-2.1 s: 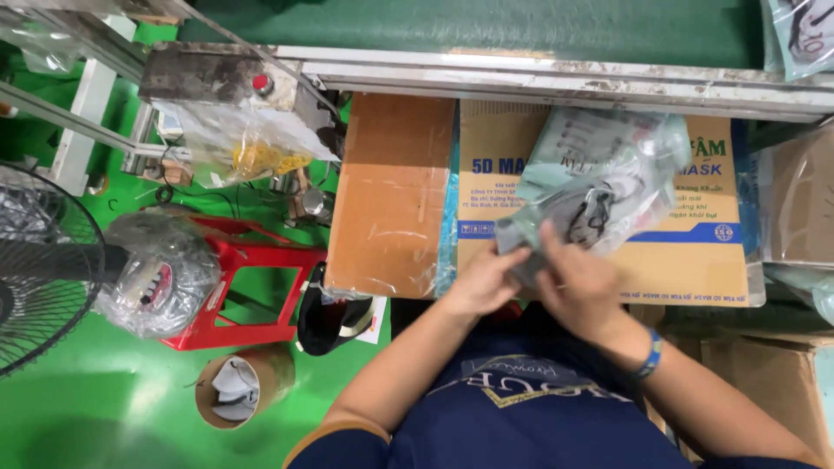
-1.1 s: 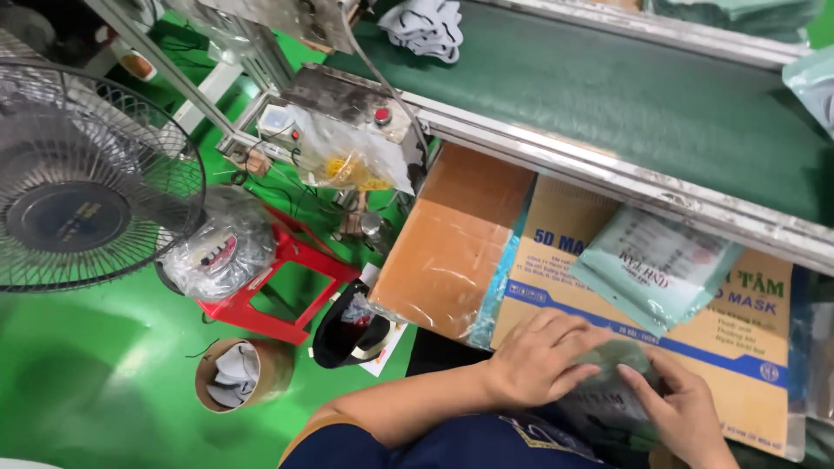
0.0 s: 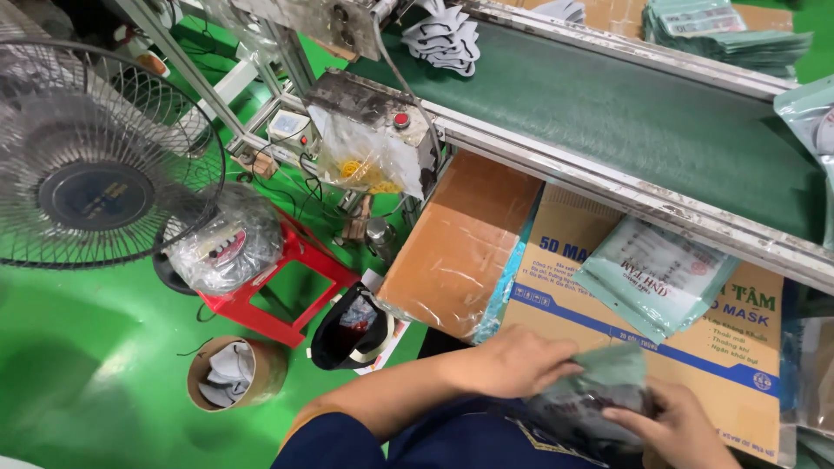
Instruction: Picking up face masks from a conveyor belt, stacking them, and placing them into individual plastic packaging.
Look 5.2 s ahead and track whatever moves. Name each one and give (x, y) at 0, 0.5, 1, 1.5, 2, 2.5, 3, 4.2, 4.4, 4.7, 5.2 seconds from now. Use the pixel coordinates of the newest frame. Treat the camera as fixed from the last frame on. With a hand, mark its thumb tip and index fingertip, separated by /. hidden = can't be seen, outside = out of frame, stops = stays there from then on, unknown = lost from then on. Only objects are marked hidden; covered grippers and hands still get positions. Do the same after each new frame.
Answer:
plastic pouch of masks: (599, 391) (606, 346) outside stops
stack of grey face masks: (443, 39) (443, 39) (443, 39) (520, 56) (633, 170) (575, 293) (579, 313) (562, 299) (615, 356) (612, 370) (605, 313)
green and clear plastic pouch: hidden hidden hidden hidden hidden hidden hidden (660, 282) (657, 286) (665, 283) (697, 316)
left hand: (577, 381)/(567, 367) (543, 308)/(534, 293) (535, 148)/(547, 103) (517, 73)/(534, 65) (590, 220)/(569, 164) (540, 339)/(551, 271) (536, 354)/(545, 285) (532, 330)/(552, 304) (574, 357)/(605, 310) (584, 375)/(599, 360) (559, 311)/(580, 299)
right hand: (616, 424)/(617, 395) (658, 378)/(663, 358) (759, 343)/(800, 332) (718, 352)/(728, 335) (570, 267)/(616, 217) (543, 333)/(570, 278) (547, 354)/(576, 303) (637, 330)/(637, 311) (632, 332)/(634, 326) (639, 312)/(644, 294) (642, 315)/(635, 297)

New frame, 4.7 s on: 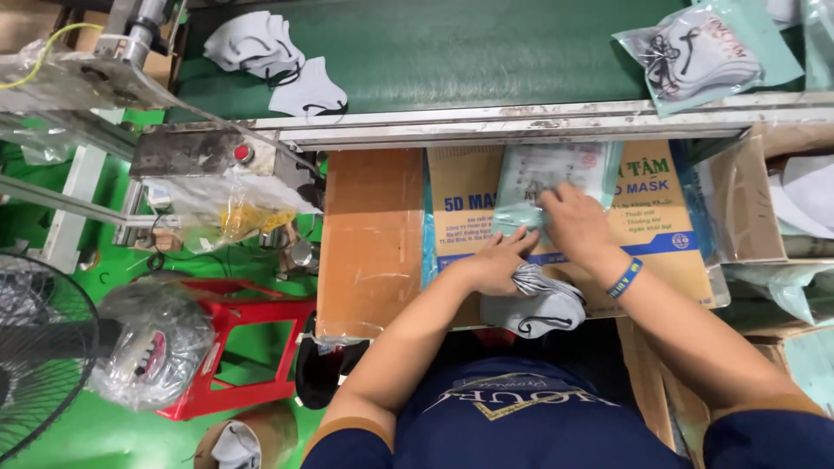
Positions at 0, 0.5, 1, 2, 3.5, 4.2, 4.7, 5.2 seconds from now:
stack of grey face masks: (534, 302) (492, 270) (535, 226) hidden hidden hidden hidden hidden
green and clear plastic pouch: (558, 185) (588, 211) (544, 215) hidden (642, 103) (715, 26) stops
stack of grey face masks: (254, 44) (254, 44) (254, 44) (254, 44) (254, 44) (254, 44) (361, 32) (342, 20)
left hand: (529, 300)/(538, 277) (475, 264)/(488, 243) (496, 258)/(504, 242) unknown
right hand: (548, 223)/(544, 205) (542, 235)/(531, 219) (513, 286)/(516, 239) (559, 312)/(558, 304) (724, 160)/(816, 113) (680, 236)/(677, 232) (652, 240)/(644, 236) (619, 229)/(614, 225)

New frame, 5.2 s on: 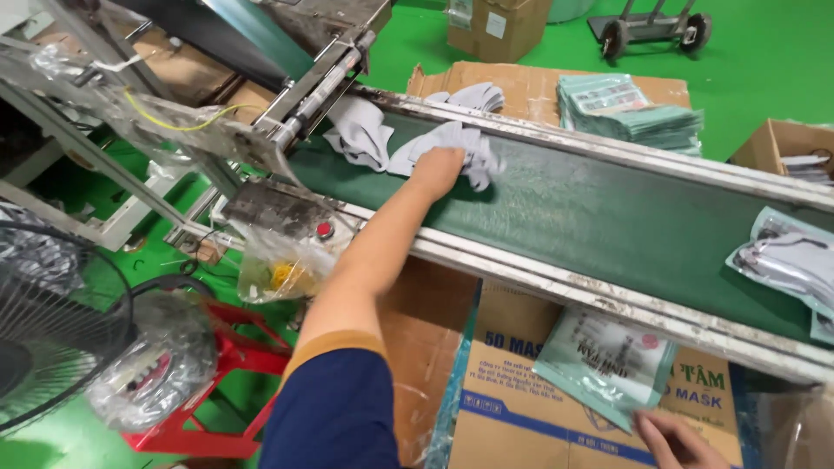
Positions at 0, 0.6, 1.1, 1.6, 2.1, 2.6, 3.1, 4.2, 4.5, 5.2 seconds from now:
stack of grey face masks: (453, 154) (546, 405) (507, 435) (503, 456) (524, 442) (526, 442) (542, 444) outside (547, 443) (585, 423)
green and clear plastic pouch: hidden hidden (610, 396) (610, 396) (610, 396) (610, 396) (610, 396) (602, 383) (598, 382) (619, 430)
left hand: (460, 168)/(460, 158) (507, 451)/(503, 347) (487, 464)/(491, 402) outside/(498, 418) (497, 451)/(505, 424) outside/(513, 409) (509, 466)/(519, 423) outside/(558, 460) (513, 453)/(532, 428) (558, 445)/(574, 427)
right hand: (649, 427)/(645, 419) (545, 448)/(554, 407) outside/(544, 417) outside/(518, 443) outside/(548, 438) outside/(536, 427) outside/(541, 449) (580, 406)/(572, 385) (599, 427)/(580, 409) outside/(559, 439)

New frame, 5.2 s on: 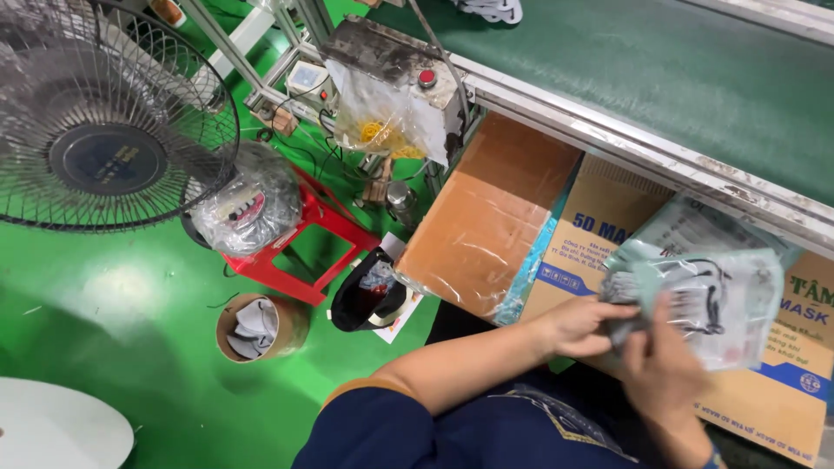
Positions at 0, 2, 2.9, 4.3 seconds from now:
green and clear plastic pouch: (704, 306) outside stops
stack of grey face masks: (489, 9) (551, 9) (601, 275) (566, 273)
left hand: (631, 312)/(650, 301) (566, 19)/(573, 2) (587, 294)/(593, 207) (538, 293)/(550, 262)
right hand: (625, 336)/(644, 300) (831, 275)/outside (605, 286)/(615, 260) (567, 329)/(597, 262)

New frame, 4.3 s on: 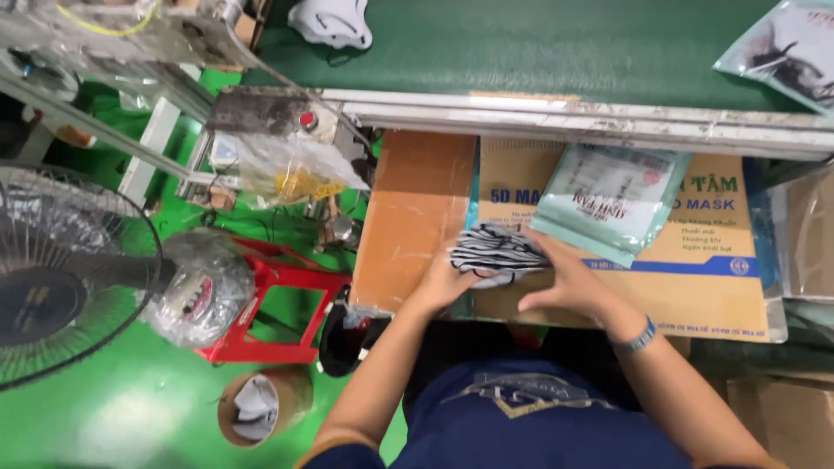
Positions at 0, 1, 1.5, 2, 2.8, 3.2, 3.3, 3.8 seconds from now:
stack of grey face masks: (498, 253) (505, 263) (495, 277) (534, 234) (579, 310) (579, 307) (579, 302) (580, 231)
green and clear plastic pouch: (610, 199) (610, 199) (610, 199) (610, 199) (627, 185) (618, 186) (621, 185) (657, 227)
left hand: (487, 278)/(485, 246) (495, 265)/(492, 228) (505, 279)/(509, 256) (499, 283)/(503, 242) (571, 304)/(583, 275) (574, 297)/(588, 273) (568, 293)/(584, 272) (550, 239)/(556, 224)
right hand: (518, 303)/(522, 232) (514, 288)/(516, 272) (527, 280)/(530, 270) (523, 263)/(526, 234) (604, 234)/(605, 220) (595, 216)/(584, 198) (603, 208)/(592, 202) (560, 255)/(569, 212)

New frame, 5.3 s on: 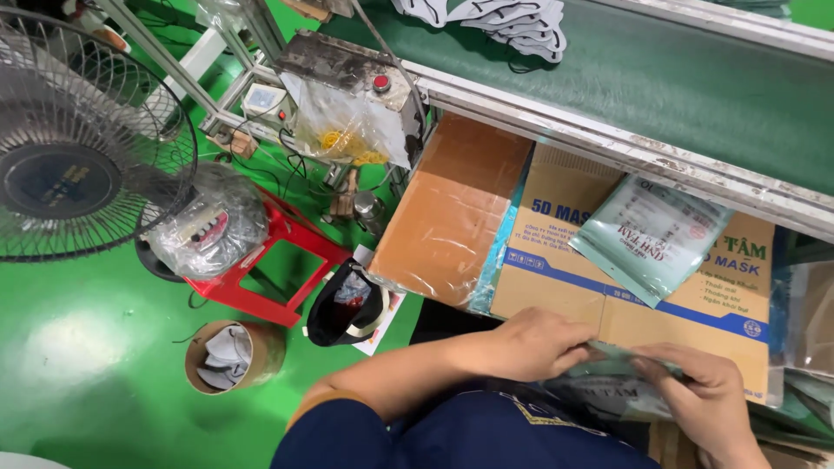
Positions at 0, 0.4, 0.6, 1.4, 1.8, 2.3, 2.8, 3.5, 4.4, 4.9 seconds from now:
green and clear plastic pouch: (612, 384) (655, 341) (777, 188) outside stops
stack of grey face masks: (515, 26) (515, 26) (515, 26) (674, 142) (567, 268) (551, 280) (594, 279) (582, 344) (571, 275) (591, 281)
green and clear plastic pouch: (652, 237) (652, 237) (652, 237) (652, 237) (652, 237) (652, 237) (652, 237) (655, 243) (703, 280) (662, 283)
left hand: (585, 359)/(586, 347) (625, 304)/(603, 292) (604, 151)/(607, 105) (635, 188)/(629, 121) (540, 311)/(567, 220) (533, 313)/(541, 253) (536, 325)/(552, 255) (565, 338)/(594, 295) (575, 277)/(583, 260) (576, 290)/(587, 268)
right hand: (643, 367)/(635, 356) (711, 306)/(706, 290) (750, 242)/(750, 227) (578, 218)/(626, 170) (561, 300)/(587, 251) (547, 329)/(574, 265) (562, 314)/(569, 288) (613, 296)/(622, 288) (598, 283)/(605, 254) (588, 294)/(600, 254)

